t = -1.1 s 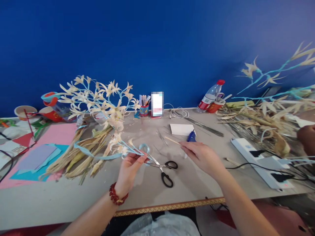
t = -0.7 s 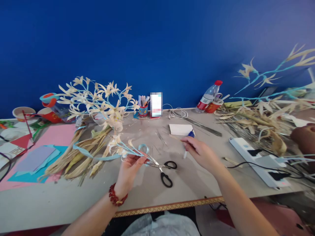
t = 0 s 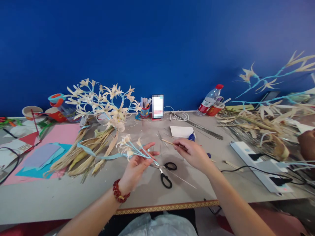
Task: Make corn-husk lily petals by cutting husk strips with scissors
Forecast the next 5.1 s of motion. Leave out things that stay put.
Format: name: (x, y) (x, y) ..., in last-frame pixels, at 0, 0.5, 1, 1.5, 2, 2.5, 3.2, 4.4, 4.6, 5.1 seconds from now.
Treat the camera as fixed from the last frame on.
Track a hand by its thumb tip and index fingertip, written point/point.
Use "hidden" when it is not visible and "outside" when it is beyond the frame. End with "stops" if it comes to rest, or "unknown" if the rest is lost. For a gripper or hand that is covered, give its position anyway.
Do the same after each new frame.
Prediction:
small corn-husk lily sprig with blue stems: (134, 149) (148, 139) (137, 139) (136, 145) (133, 148) (132, 150) (133, 151) (133, 155) (131, 153) (131, 149)
thin wooden stick: (179, 147) (210, 130) (206, 160) (201, 166) (199, 168) (197, 167) (195, 163) (176, 195) (172, 199) (207, 173)
left hand: (153, 158)/(154, 156) (164, 147)/(165, 143) (154, 148)/(154, 148) (153, 153)/(152, 153) (153, 155)/(153, 155) (153, 157)/(153, 156) (154, 159)/(156, 158) (154, 161)/(155, 161) (152, 157)/(153, 158) (151, 154)/(152, 152)
right hand: (177, 145)/(174, 146) (206, 130)/(202, 127) (194, 160)/(182, 154) (173, 166)/(167, 162) (175, 166)/(167, 160) (176, 166)/(168, 162) (181, 164)/(170, 161) (166, 172)/(160, 178) (159, 179)/(154, 186) (191, 171)/(186, 171)

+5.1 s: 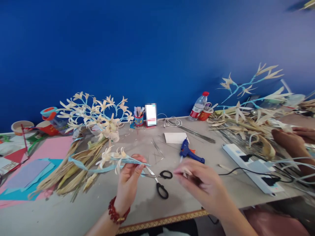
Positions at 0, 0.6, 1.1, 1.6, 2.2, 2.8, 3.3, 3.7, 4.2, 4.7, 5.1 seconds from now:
small corn-husk lily sprig with blue stems: (123, 159) (128, 164) (128, 161) (130, 155) (139, 149) (134, 149) (135, 149) (142, 148) (139, 149) stops
thin wooden stick: (193, 178) (171, 173) (176, 166) (251, 133) (175, 136) (159, 134) stops
left hand: (142, 164)/(144, 162) (149, 177)/(152, 179) (147, 172)/(149, 173) (139, 168)/(142, 170) (148, 164)/(150, 164) (144, 160)/(145, 158) (144, 161)/(147, 161) stops
right hand: (180, 177)/(175, 178) (155, 182)/(157, 179) (163, 160)/(161, 159) (304, 103)/(274, 116) (168, 121)/(169, 121) (147, 164)/(148, 167) (146, 166)/(149, 167) (147, 167)/(152, 166) (149, 165)/(150, 168) (148, 168)/(151, 169) (150, 163)/(151, 167)

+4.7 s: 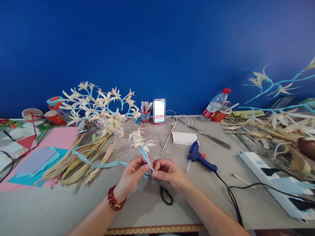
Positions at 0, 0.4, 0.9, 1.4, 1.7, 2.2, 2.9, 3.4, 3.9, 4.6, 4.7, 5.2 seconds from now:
small corn-husk lily sprig with blue stems: (143, 149) (145, 151) (139, 149) (149, 152) (151, 152) (158, 155) (156, 154) (154, 154) (155, 153) (155, 154) stops
right hand: (154, 174)/(157, 175) (157, 169)/(157, 172) (164, 156)/(165, 164) (165, 153)/(169, 162) (162, 154)/(165, 157) (159, 164)/(162, 163) (156, 165)/(160, 166) (153, 172)/(158, 171) (155, 167)/(159, 169) (152, 166)/(156, 170) (151, 168)/(156, 170) (158, 162)/(161, 161)

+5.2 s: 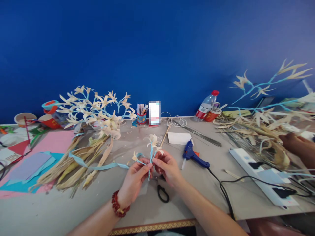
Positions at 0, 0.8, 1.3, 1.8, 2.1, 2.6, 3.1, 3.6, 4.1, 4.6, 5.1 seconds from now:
small corn-husk lily sprig with blue stems: (151, 155) (147, 157) (145, 153) (145, 153) (148, 148) (148, 151) (147, 152) (148, 154) (151, 158) (153, 159) (149, 160)
left hand: (151, 164)/(152, 165) (147, 162)/(147, 164) (144, 161)/(144, 162) (145, 162)/(146, 158) (148, 155)/(150, 154) (147, 156)/(150, 157) (147, 156)/(149, 159) (148, 156)/(148, 158) (149, 158)/(152, 164) (144, 156)/(142, 150) (148, 160)/(151, 157)
right hand: (154, 160)/(157, 159) (153, 167)/(156, 166) (170, 151)/(168, 148) (151, 153)/(154, 153) (153, 150)/(155, 150) (152, 152)/(154, 153) (152, 159)/(152, 162) (151, 162)/(150, 164) (161, 148)/(160, 146) (159, 150)/(160, 150) (157, 153)/(157, 153)

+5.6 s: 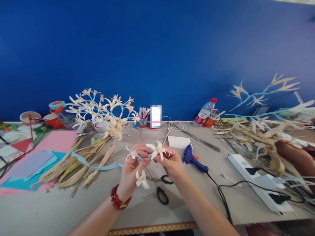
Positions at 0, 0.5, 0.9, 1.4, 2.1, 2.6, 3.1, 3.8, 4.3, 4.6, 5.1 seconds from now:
small corn-husk lily sprig with blue stems: (148, 159) (146, 159) (146, 159) (154, 153) (156, 152) (147, 149) (150, 150) (156, 150) (158, 147) (157, 146) (155, 148)
left hand: (150, 157)/(149, 157) (144, 156)/(142, 153) (145, 155)/(143, 154) (143, 158)/(143, 147) (155, 162)/(156, 161) (147, 157)/(149, 156) (146, 159)/(149, 155) (148, 159)/(149, 156) (138, 160)/(137, 159) (143, 162)/(141, 154) (140, 152)/(142, 152)
right hand: (155, 157)/(156, 155) (151, 161)/(150, 159) (151, 162)/(149, 160) (163, 153)/(165, 151) (165, 150)/(164, 147) (159, 157)/(158, 161) (150, 157)/(151, 154) (150, 157)/(153, 156) (153, 153)/(153, 152) (153, 153)/(154, 155) (150, 156)/(152, 159)

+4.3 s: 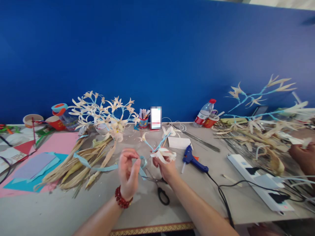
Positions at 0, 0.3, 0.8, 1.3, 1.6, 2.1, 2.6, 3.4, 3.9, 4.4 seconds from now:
left hand: (139, 160)/(138, 159) (144, 162)/(142, 154) (141, 152)/(143, 152) (144, 153)/(143, 156) (144, 152)/(144, 156) (143, 152)/(144, 158) (142, 151)/(144, 155) (149, 163)/(151, 141) (146, 160)/(148, 138) (145, 156)/(153, 150)
right hand: (153, 154)/(154, 153) (154, 153)/(155, 156) (151, 157)/(152, 159) (150, 157)/(151, 159) (151, 157)/(151, 159) stops

